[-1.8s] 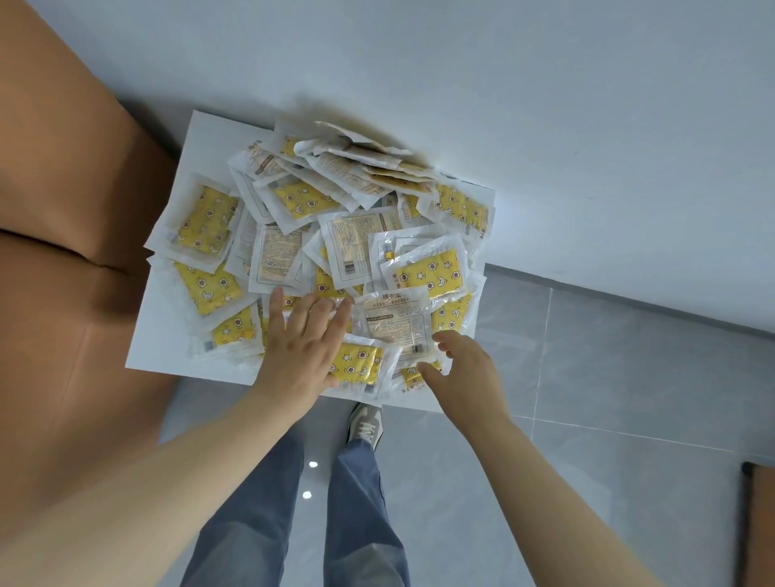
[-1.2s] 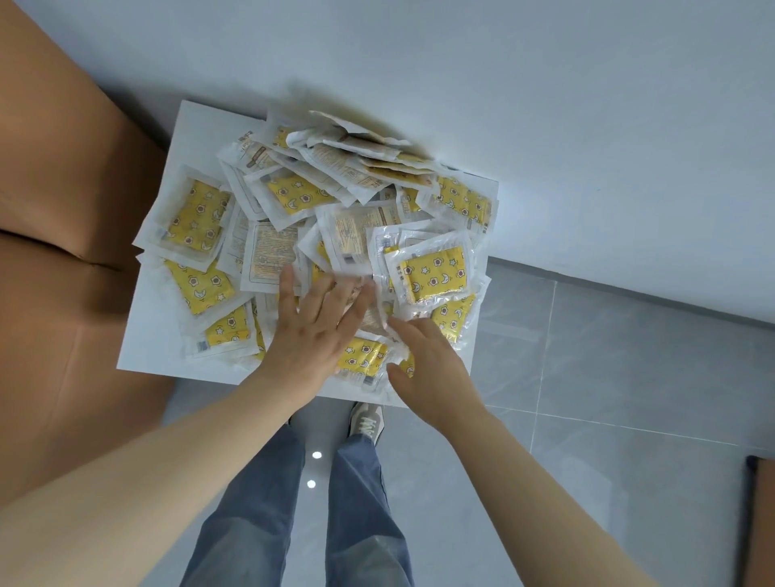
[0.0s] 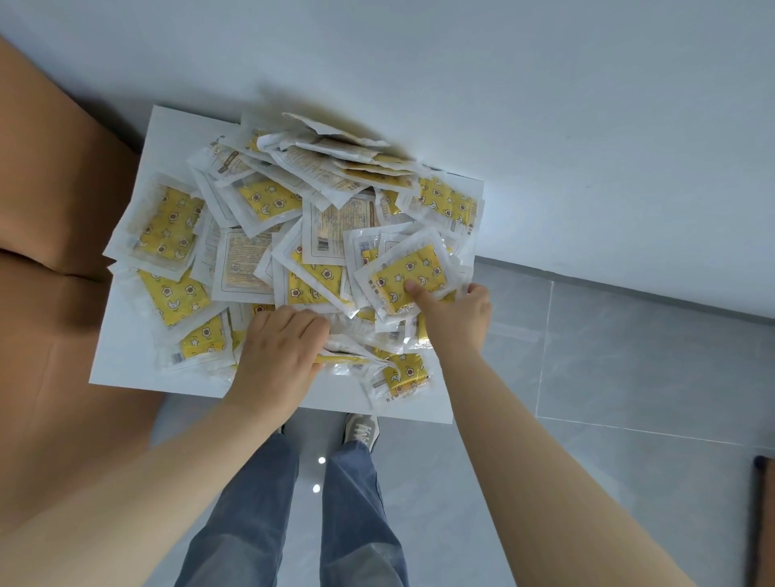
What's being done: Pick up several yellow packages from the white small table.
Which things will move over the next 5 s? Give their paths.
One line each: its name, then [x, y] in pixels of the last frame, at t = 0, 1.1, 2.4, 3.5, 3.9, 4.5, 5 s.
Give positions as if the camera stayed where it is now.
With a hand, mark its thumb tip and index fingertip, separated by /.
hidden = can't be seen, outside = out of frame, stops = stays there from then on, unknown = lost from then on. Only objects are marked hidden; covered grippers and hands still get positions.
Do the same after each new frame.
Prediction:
bunch of yellow packages: [341, 355] [340, 354] [259, 342] hidden hidden hidden hidden
bunch of yellow packages: [407, 277] [390, 294] [494, 366] hidden hidden hidden hidden
left hand: [308, 370]/[313, 338] [308, 381]/[314, 355] [257, 361]/[227, 313] unknown
right hand: [407, 279]/[459, 287] [385, 297]/[441, 282] [459, 363]/[502, 338] unknown

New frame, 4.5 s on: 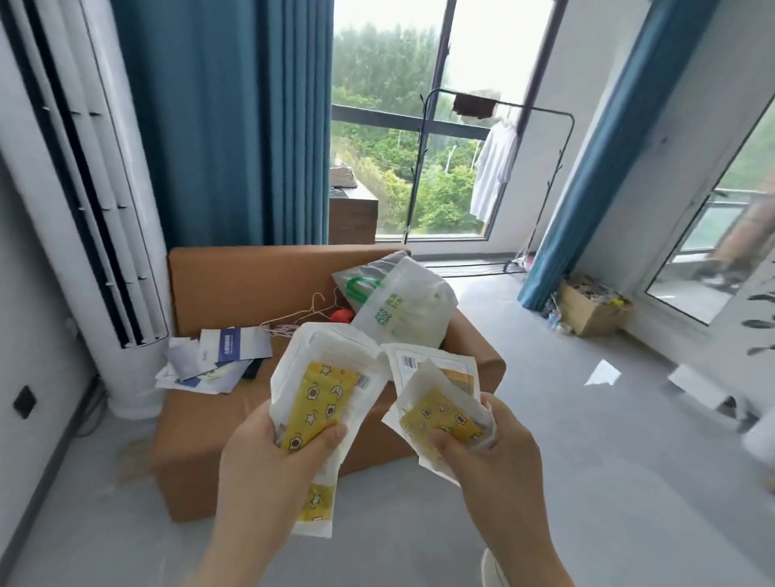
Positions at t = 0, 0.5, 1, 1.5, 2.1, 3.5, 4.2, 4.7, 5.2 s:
bunch of yellow packages: [320, 403] [465, 297] [503, 255] [576, 264] [656, 279] outside outside outside outside
bunch of yellow packages: [438, 415] [543, 305] [559, 267] [619, 280] [690, 306] outside outside outside outside
left hand: [345, 425]/[323, 410] [485, 306]/[471, 297] [513, 259]/[507, 253] [580, 266]/[578, 260] [657, 280]/[652, 275] outside outside outside outside
right hand: [431, 436]/[441, 418] [538, 318]/[548, 307] [551, 276]/[559, 270] [612, 285]/[622, 278] [684, 308]/[696, 303] outside outside outside outside

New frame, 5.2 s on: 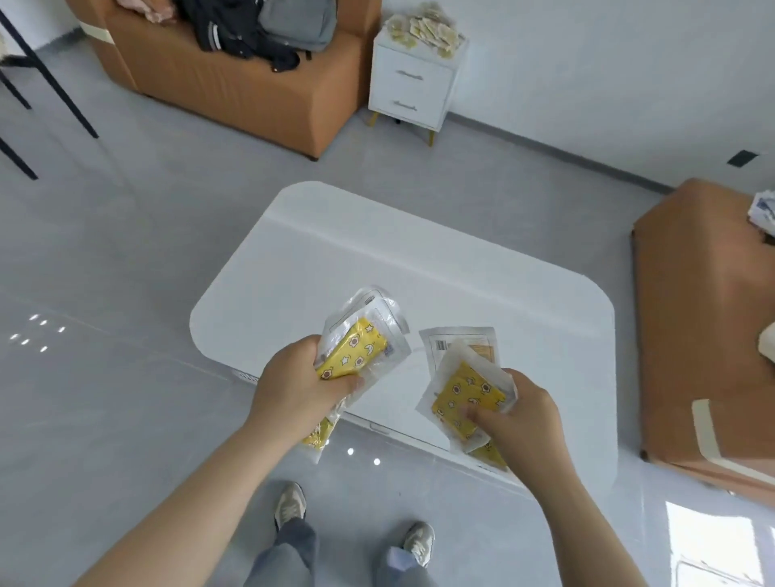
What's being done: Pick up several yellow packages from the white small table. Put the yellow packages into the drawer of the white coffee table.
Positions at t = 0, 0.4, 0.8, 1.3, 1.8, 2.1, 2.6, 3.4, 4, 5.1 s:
bunch of yellow packages: [352, 350] [376, 366] [383, 380] [391, 363] [394, 368] [396, 378] stops
bunch of yellow packages: [467, 396] [469, 411] [458, 409] [443, 380] [448, 384] [444, 403] [429, 453] [420, 471] [424, 478] [438, 472]
white coffee table drawer: [379, 430] [379, 430] [379, 430] [379, 430] [379, 430] [379, 430] [379, 430] [379, 424] [370, 450] [362, 480]
left hand: [361, 375]/[335, 373] [380, 387]/[362, 383] [387, 396]/[374, 391] [397, 379]/[390, 369] [401, 380]/[393, 371] [398, 380]/[382, 357] [372, 441]/[374, 436] [372, 448]/[378, 424] [370, 462]/[374, 450] [376, 473]/[358, 471]
right hand: [468, 411]/[476, 388] [468, 423]/[477, 404] [456, 418]/[463, 407] [439, 386]/[448, 377] [440, 391]/[450, 384] [436, 411]/[445, 406] [420, 461]/[430, 456] [412, 483]/[420, 474] [416, 490]/[424, 488] [428, 481]/[438, 474]

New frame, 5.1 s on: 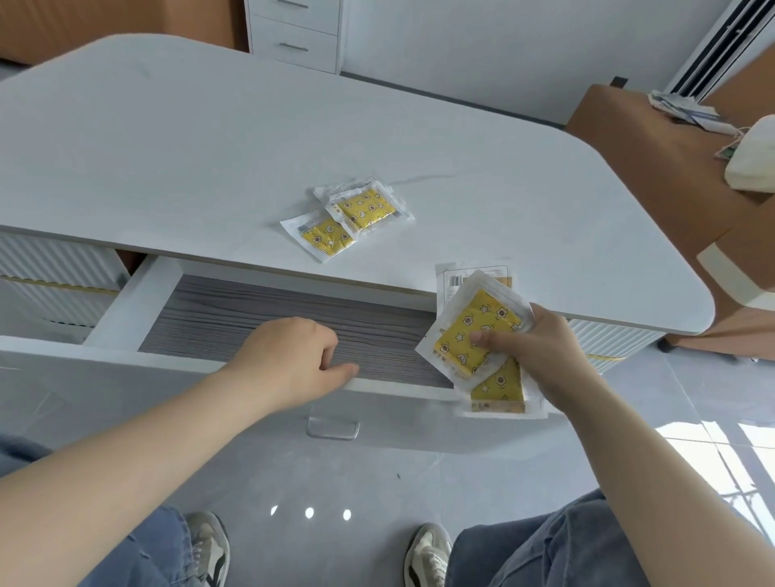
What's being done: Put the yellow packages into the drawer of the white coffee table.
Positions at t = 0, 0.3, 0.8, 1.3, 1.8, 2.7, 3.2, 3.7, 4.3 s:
bunch of yellow packages: [351, 218] [351, 218] [351, 218] [351, 218] [366, 209] [342, 252] [302, 249] [317, 334] [326, 384]
bunch of yellow packages: [478, 333] [463, 351] [465, 380] [466, 389] stops
white coffee table drawer: [333, 405] [330, 432] [326, 457] [322, 453] stops
yellow package with printed back: hidden hidden hidden hidden hidden [351, 199] [379, 244] [405, 349] [401, 407]
left hand: [359, 359]/[318, 365] [363, 385]/[311, 385] [370, 414]/[314, 410] [346, 343]/[340, 329] [374, 244]/[358, 199] [311, 263]/[337, 235] [293, 258]/[285, 265] [319, 326]/[285, 333] [343, 361]/[325, 351]
right hand: [471, 341]/[484, 325] [460, 357]/[465, 342] [468, 384]/[471, 364] [440, 353]/[438, 318] [449, 314]/[437, 285] [360, 206]/[359, 172] [373, 280]/[377, 239] [422, 347]/[450, 363] [413, 375]/[415, 351]

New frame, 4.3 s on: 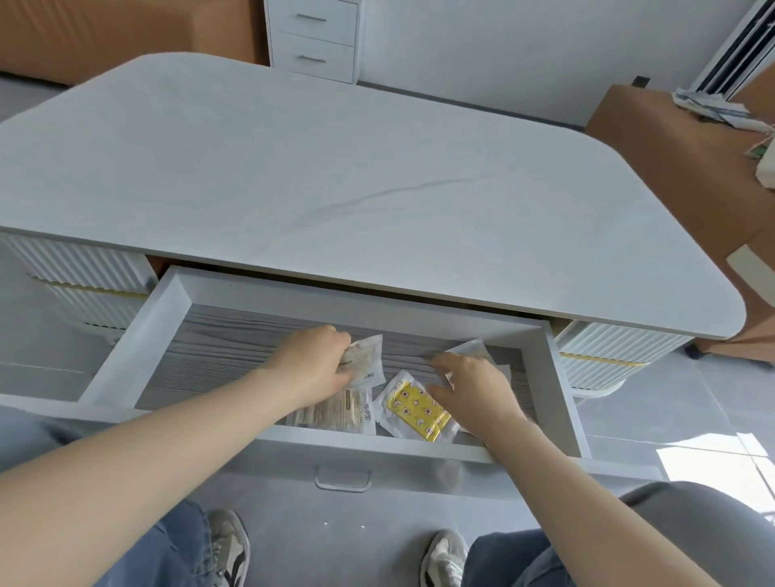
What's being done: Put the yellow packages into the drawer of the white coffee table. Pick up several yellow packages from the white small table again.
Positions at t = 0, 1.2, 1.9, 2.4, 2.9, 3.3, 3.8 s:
bunch of yellow packages: [343, 385] [452, 298] hidden hidden hidden hidden hidden
yellow package with printed back: [417, 409] [507, 304] hidden hidden hidden hidden hidden
left hand: [359, 363]/[342, 352] [476, 269]/[456, 260] unknown
right hand: [429, 377]/[431, 354] [622, 304]/[601, 303] unknown

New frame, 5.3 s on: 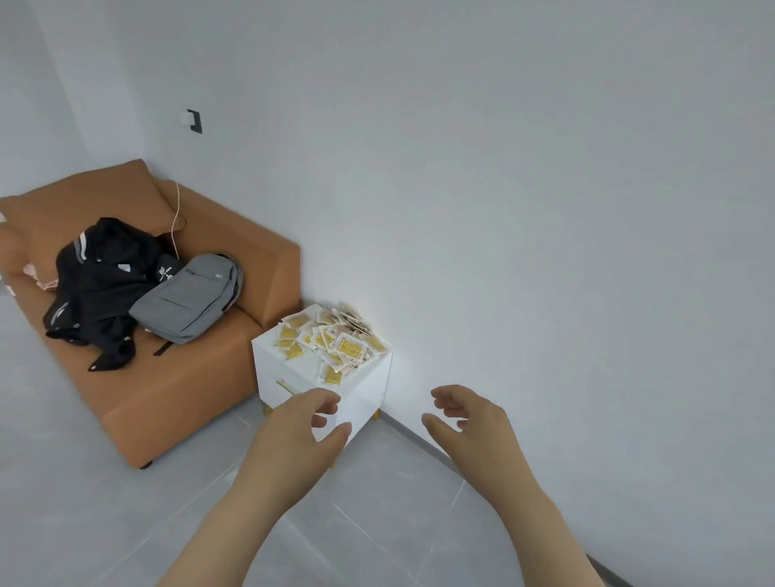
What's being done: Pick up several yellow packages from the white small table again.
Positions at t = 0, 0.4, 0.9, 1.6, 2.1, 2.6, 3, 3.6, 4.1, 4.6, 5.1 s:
left hand: [349, 423]/[344, 397] [327, 315]/[323, 302] [284, 271]/[285, 265] [268, 267]/[268, 265] [277, 282]/[270, 288] [292, 307]/[285, 307] [298, 316]/[289, 314] [287, 326]/[278, 321] [291, 330]/[278, 328] [292, 334]/[276, 328] [295, 335]/[279, 337]
right hand: [427, 415]/[430, 390] [382, 305]/[382, 296] [334, 275]/[335, 269] [313, 265]/[315, 264] [317, 289]/[320, 290] [318, 306]/[323, 307] [321, 312]/[326, 312] [320, 317]/[324, 317] [326, 333]/[337, 331] [342, 348]/[358, 334] [338, 351]/[354, 343]

